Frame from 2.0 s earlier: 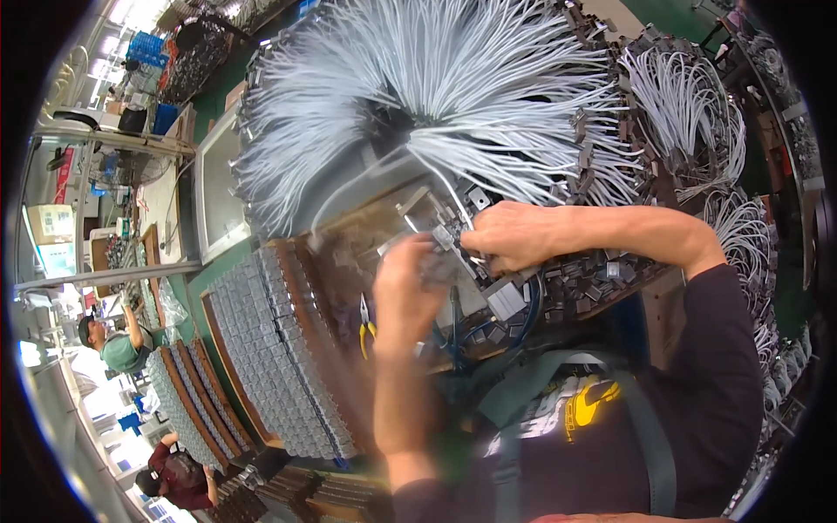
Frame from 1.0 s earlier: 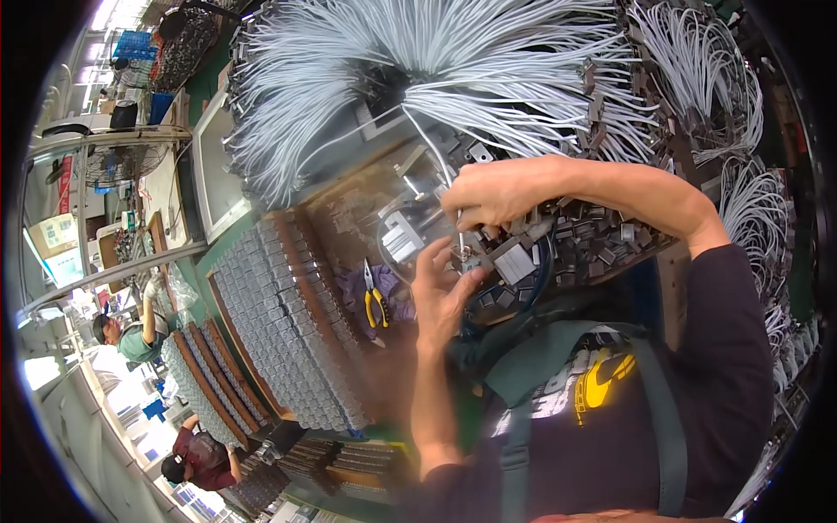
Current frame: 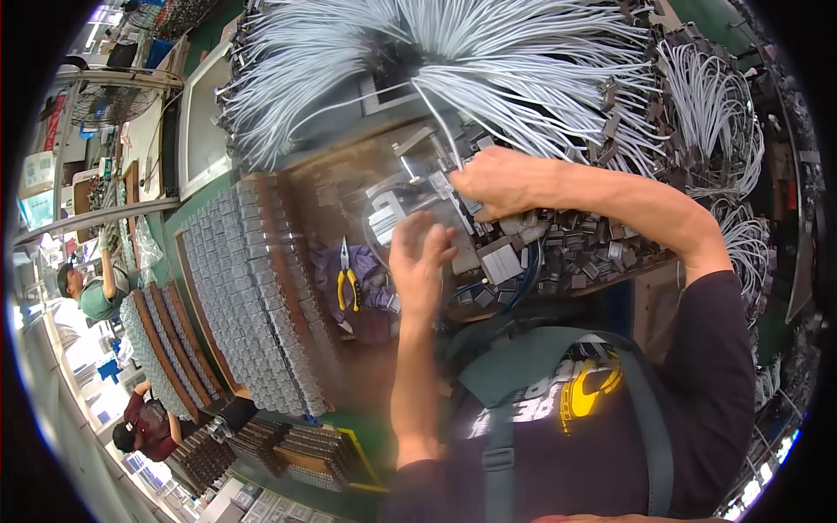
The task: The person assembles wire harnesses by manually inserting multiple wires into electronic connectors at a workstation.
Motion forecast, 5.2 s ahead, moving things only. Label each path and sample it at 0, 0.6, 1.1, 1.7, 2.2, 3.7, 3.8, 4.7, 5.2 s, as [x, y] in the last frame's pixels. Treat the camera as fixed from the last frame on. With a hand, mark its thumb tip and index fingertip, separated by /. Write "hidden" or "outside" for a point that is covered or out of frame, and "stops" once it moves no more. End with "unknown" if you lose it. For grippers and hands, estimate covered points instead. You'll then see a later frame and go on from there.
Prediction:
white cable with metal end: [445, 131] [446, 143] [446, 143] [446, 143] [446, 143] [402, 128] [383, 130] [370, 145] [370, 145]
white cable with metal end: hidden hidden [511, 132] [495, 144] [490, 160] [460, 120] [454, 127] [451, 145] [441, 145]
small gray connector block: [463, 204] [463, 204] [463, 204] [463, 204] [463, 204] hidden [372, 185] [340, 210] [340, 210]
small gray connector block: hidden hidden hidden hidden hidden [429, 205] [399, 213] [462, 255] [460, 256]
left hand: [435, 224]/[424, 211] [438, 229]/[432, 216] [453, 234]/[446, 220] [416, 251]/[404, 231] [237, 382]/[228, 375] [440, 216]/[431, 179] [388, 219]/[384, 183] [474, 271]/[460, 228] [471, 267]/[444, 230]
right hand: [481, 213]/[476, 185] [538, 146]/[526, 116] [577, 192]/[570, 181] [543, 224]/[551, 209] [564, 233]/[562, 223] [485, 228]/[474, 193] [477, 240]/[467, 207] [482, 249]/[467, 221] [460, 228]/[462, 228]

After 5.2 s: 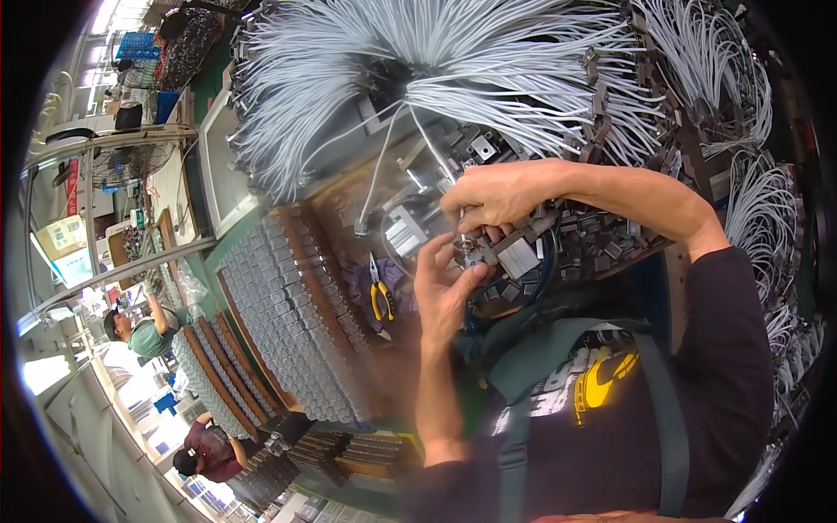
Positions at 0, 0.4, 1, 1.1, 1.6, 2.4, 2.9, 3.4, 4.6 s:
small gray connector block: [471, 258] [472, 255] [470, 257] [472, 253] [472, 240] [477, 202] stops
left hand: [484, 266]/[456, 234] [482, 263]/[455, 236] [479, 264]/[457, 241] [480, 261]/[458, 240] [472, 243]/[461, 230] [404, 263]/[400, 250] [275, 391]/[267, 385] [287, 383]/[280, 375] [304, 344]/[274, 328]
right hand: [467, 231]/[471, 230] [465, 223]/[474, 221] [455, 220]/[467, 221] [457, 217]/[467, 217] [466, 220]/[474, 212] [492, 209]/[481, 183] [494, 101]/[493, 83] [547, 139]/[540, 113] [522, 87]/[523, 103]

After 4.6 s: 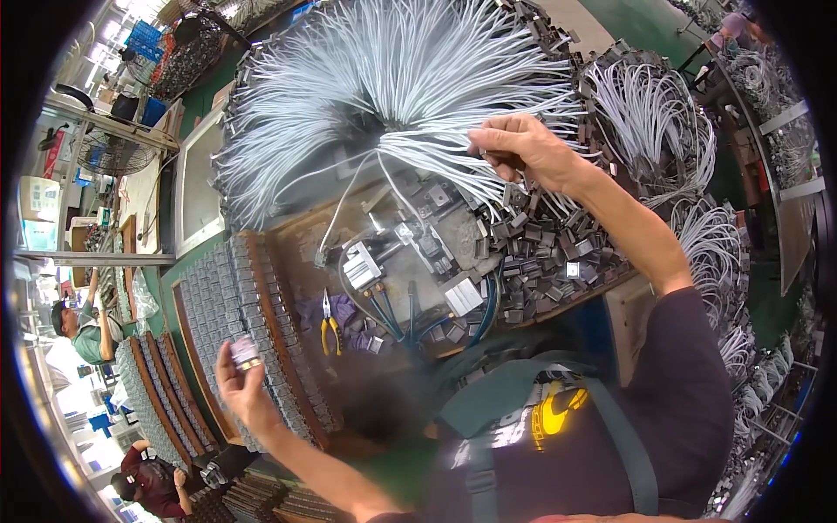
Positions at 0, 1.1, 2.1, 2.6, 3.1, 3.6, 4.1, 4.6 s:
white cable with metal end: [399, 195] [399, 195] [399, 195] [399, 195] [399, 195] [331, 210] stops
white cable with metal end: [438, 139] [450, 144] [427, 147] [433, 194] [424, 193] [407, 179] [404, 190] [405, 201]
small gray connector block: [430, 245] [430, 245] [430, 245] [430, 245] [370, 250] [315, 256] stops
small gray connector block: [245, 352] [419, 314] [410, 307] [414, 305] [444, 239] [392, 275] [403, 287] [409, 302]
left hand: [253, 362]/[226, 341] [438, 323]/[410, 292] [430, 321]/[399, 285] [433, 316]/[408, 284] [453, 252]/[440, 215] [396, 287]/[383, 252] [423, 306]/[403, 268] [427, 316]/[403, 280]
right hand: [476, 139]/[476, 153] [519, 176]/[518, 166] [511, 117]/[482, 134] [495, 284]/[491, 255] [494, 273]/[466, 256] [441, 281]/[424, 263] [425, 289]/[408, 269] [425, 290]/[402, 265]

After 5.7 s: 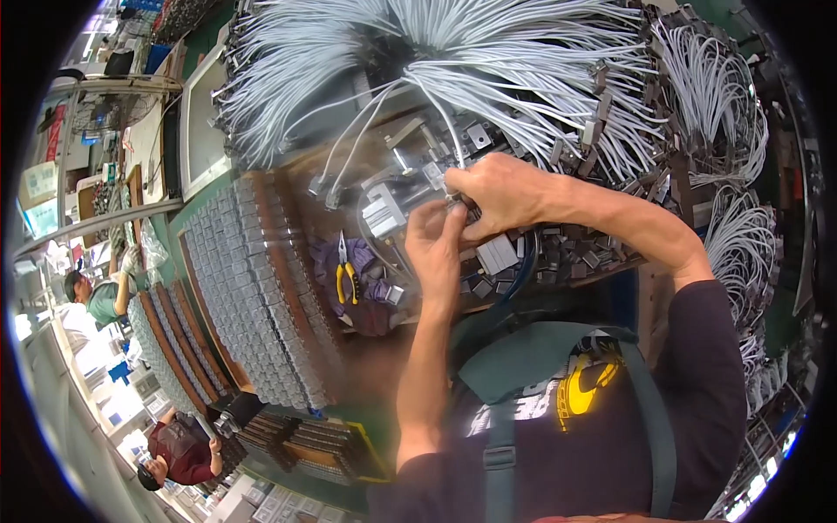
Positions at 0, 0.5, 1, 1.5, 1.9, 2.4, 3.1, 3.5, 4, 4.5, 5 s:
white cable with metal end: [451, 128] [439, 118] [359, 141] stops
white cable with metal end: hidden hidden [492, 104] [452, 130] [513, 105] [470, 94] [454, 124] stops
small gray connector block: [456, 209] [332, 199] stops
small gray connector block: hidden hidden hidden hidden [194, 350] [477, 187] [446, 235] [441, 244] [456, 240] [453, 224] [464, 196]
left hand: [458, 207]/[446, 200] [413, 221]/[405, 208] [229, 375]/[221, 368] [238, 357]/[233, 349] [202, 355]/[200, 343] [487, 209]/[477, 166] [459, 255]/[443, 209] [461, 259]/[443, 211] [457, 249]/[438, 227] [459, 229]/[446, 215] [470, 204]/[433, 186]
right hand: [465, 234]/[472, 191] [466, 201]/[466, 171] [559, 138]/[543, 100] [486, 216]/[475, 185] [589, 172]/[589, 145] [539, 189]/[487, 170] [470, 240]/[458, 213] [470, 239]/[454, 211] [450, 211]/[456, 211] [459, 226]/[465, 205] [478, 218]/[476, 178]

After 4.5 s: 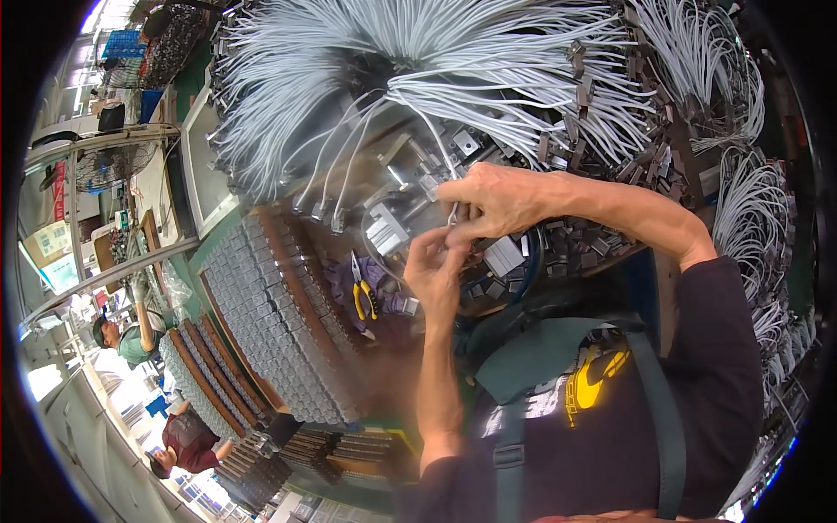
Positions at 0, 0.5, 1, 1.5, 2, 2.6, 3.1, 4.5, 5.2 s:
white cable with metal end: [438, 140] [442, 136] [440, 128] [445, 119] [358, 163] stops
white cable with metal end: hidden hidden hidden hidden [488, 60] [430, 124] [364, 206] [421, 136] [418, 156]
small gray connector block: [454, 235] [464, 206] [460, 198] [467, 199] [338, 225] stops
small gray connector block: hidden hidden hidden hidden hidden hidden hidden [423, 253] [449, 268]
left hand: [461, 239]/[447, 226] [467, 213]/[431, 199] [459, 206]/[411, 178] [463, 206]/[407, 169] [458, 204]/[397, 170] [288, 348]/[264, 348] [269, 371]/[267, 364] [435, 263]/[416, 223] [464, 279]/[453, 233]
right hand: [458, 238]/[462, 215] [477, 226]/[470, 186] [475, 217]/[449, 169] [474, 207]/[438, 153] [558, 69]/[565, 60] [531, 101]/[506, 100] [493, 255]/[484, 227] [475, 236]/[462, 201] [483, 255]/[465, 230]

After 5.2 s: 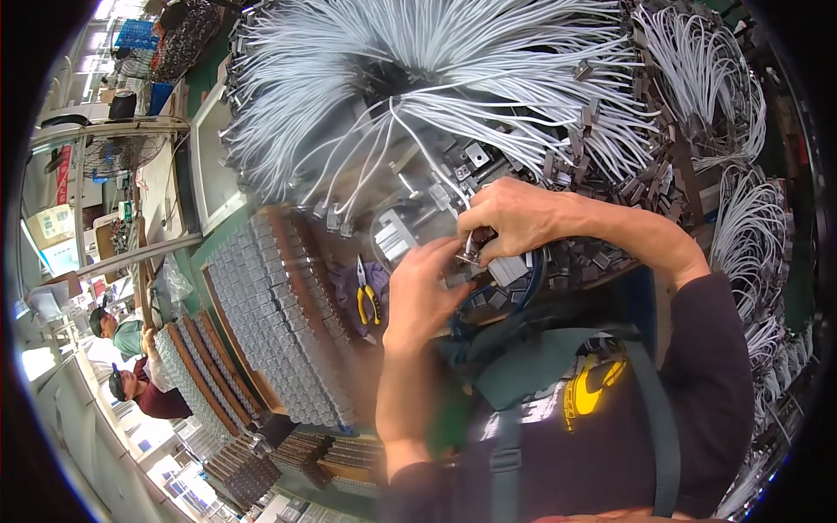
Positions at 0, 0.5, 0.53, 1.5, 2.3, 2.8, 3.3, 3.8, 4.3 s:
white cable with metal end: [433, 162] [426, 169] [425, 168] [431, 158] [420, 146] [414, 147] [414, 161] stops
small gray connector block: [456, 273] [446, 278] [445, 277] [459, 243] [463, 209] [460, 200] [461, 215] stops
left hand: [469, 285]/[460, 240] [468, 285]/[430, 248] [467, 286]/[428, 250] [456, 245]/[445, 236] [470, 213]/[419, 185] [454, 203]/[406, 174] [452, 236]/[400, 217] [292, 364]/[262, 368] [253, 380]/[247, 378]
right hand: [489, 262]/[472, 238] [464, 257]/[441, 235] [462, 252]/[448, 239] [467, 276]/[471, 229] [489, 211]/[482, 186] [482, 198]/[479, 182] [501, 152]/[496, 140] [514, 125]/[503, 140] [521, 127]/[495, 142]

